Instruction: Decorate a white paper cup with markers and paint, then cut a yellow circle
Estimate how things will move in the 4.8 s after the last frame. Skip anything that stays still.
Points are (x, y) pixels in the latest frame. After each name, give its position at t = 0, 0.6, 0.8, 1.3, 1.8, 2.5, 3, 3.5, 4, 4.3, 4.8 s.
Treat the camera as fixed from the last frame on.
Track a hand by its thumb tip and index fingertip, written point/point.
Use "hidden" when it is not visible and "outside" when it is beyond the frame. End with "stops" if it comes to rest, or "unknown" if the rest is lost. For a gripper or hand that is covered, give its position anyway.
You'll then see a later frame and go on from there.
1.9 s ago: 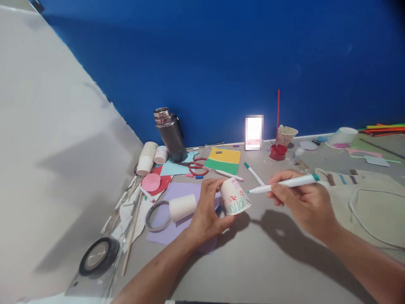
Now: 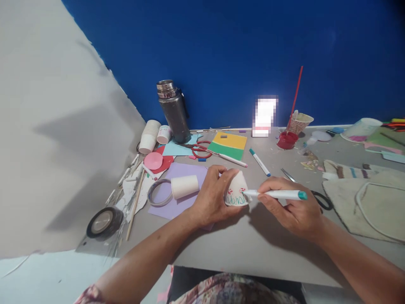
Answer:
white paper cup with drawings: (237, 191) (238, 192) (239, 192) (240, 188) (241, 190) (243, 188) (246, 190) stops
white marker with green tip: (275, 194) (272, 194) (278, 193) (290, 189) (286, 191) (295, 189) (295, 191) (297, 190) (304, 190) stops
right hand: (263, 192)/(259, 198) (259, 192)/(255, 197) (261, 191)/(258, 196) (273, 187)/(272, 191) (270, 190)/(268, 194) (278, 187)/(277, 191) (279, 191)/(276, 195) (283, 190)/(280, 196) (285, 189)/(282, 194) (287, 187)/(284, 193) (288, 188)/(286, 196)

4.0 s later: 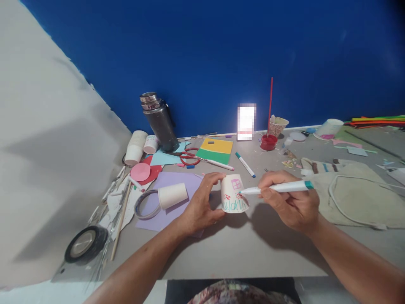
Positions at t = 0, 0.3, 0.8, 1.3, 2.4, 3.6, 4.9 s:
white marker with green tip: (276, 188) (276, 187) (275, 189) (271, 191) (246, 182) (280, 194) (274, 198)
left hand: (223, 208)/(227, 177) (224, 207)/(226, 177) (230, 209)/(225, 176) (229, 211)/(225, 177) (235, 218)/(226, 174) (219, 209)/(224, 175) (220, 214)/(227, 181)
right hand: (261, 189)/(259, 194) (263, 187)/(261, 193) (264, 188)/(262, 195) (261, 191)/(258, 198) (239, 214)/(234, 174) (264, 197)/(260, 196) (257, 200)/(253, 201)

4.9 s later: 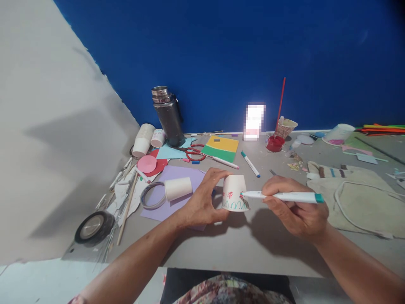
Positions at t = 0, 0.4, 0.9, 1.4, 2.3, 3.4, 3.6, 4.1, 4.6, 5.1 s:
white marker with green tip: (282, 196) (278, 194) (286, 193) (288, 192) (286, 191) (249, 182) (254, 180) (308, 193) (293, 195) (295, 192)
left hand: (224, 209)/(234, 178) (224, 209)/(234, 178) (225, 208)/(235, 177) (225, 209)/(234, 177) (226, 211)/(236, 180) (244, 228)/(238, 174) (244, 227)/(236, 173) (234, 213)/(231, 174) stops
right hand: (264, 197)/(261, 197) (265, 195)/(262, 197) (271, 195)/(268, 196) (271, 193)/(269, 196) (268, 192)/(265, 196) (240, 221)/(236, 180) (241, 216)/(239, 178) (296, 197)/(280, 188) (281, 197)/(270, 196) (282, 193)/(272, 193)

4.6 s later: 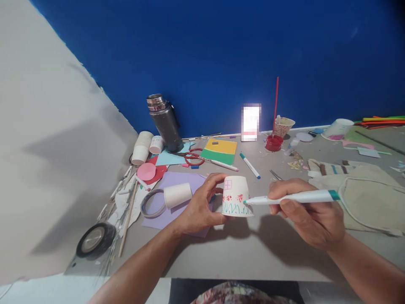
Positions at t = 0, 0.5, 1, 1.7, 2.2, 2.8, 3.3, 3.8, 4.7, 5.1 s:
white marker with green tip: (291, 198) (293, 195) (291, 194) (283, 199) (289, 195) (288, 195) (292, 195) (292, 194) (278, 202) (275, 200)
left hand: (231, 219)/(232, 179) (233, 220)/(233, 181) (232, 219)/(233, 181) (228, 218)/(235, 182) (228, 218)/(235, 182) (229, 218)/(236, 182) (231, 217)/(234, 181) (231, 218)/(235, 182) (244, 231)/(234, 184) (244, 233)/(234, 185)
right hand: (279, 201)/(269, 200) (281, 197)/(270, 197) (279, 196)/(269, 197) (272, 202)/(264, 205) (277, 198)/(266, 200) (275, 196)/(266, 198) (281, 197)/(271, 198) (279, 196)/(270, 198) (265, 203)/(258, 206) (264, 203)/(258, 205)

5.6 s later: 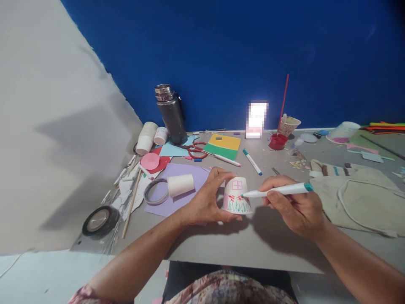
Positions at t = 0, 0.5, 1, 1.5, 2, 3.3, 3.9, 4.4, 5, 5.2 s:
white paper cup with drawings: (237, 196) (236, 197) (234, 196) (235, 195) (236, 195) (240, 186) (236, 182) stops
white marker with green tip: (277, 191) (278, 192) (275, 193) (282, 192) (279, 193) (273, 164) (281, 190) (284, 192) (290, 189) (286, 189)
left hand: (244, 223)/(240, 179) (242, 223)/(240, 181) (241, 220)/(240, 181) (241, 218)/(238, 180) (240, 218)/(239, 179) (236, 208)/(234, 172) (228, 199)/(231, 170) stops
right hand: (269, 191)/(262, 195) (265, 192)/(258, 194) (265, 194)/(256, 197) (270, 193)/(262, 195) (268, 193)/(261, 196) (262, 199)/(266, 162) (276, 192)/(274, 188) (273, 193)/(271, 191) (279, 190)/(277, 188) (278, 190)/(276, 190)

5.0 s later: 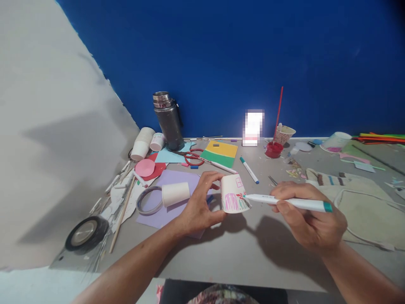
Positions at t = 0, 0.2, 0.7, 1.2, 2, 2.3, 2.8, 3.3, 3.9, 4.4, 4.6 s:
white marker with green tip: (287, 202) (283, 201) (279, 204) (289, 202) (281, 203) (289, 201) (282, 201) (288, 202) (294, 199) (285, 204) (283, 204)

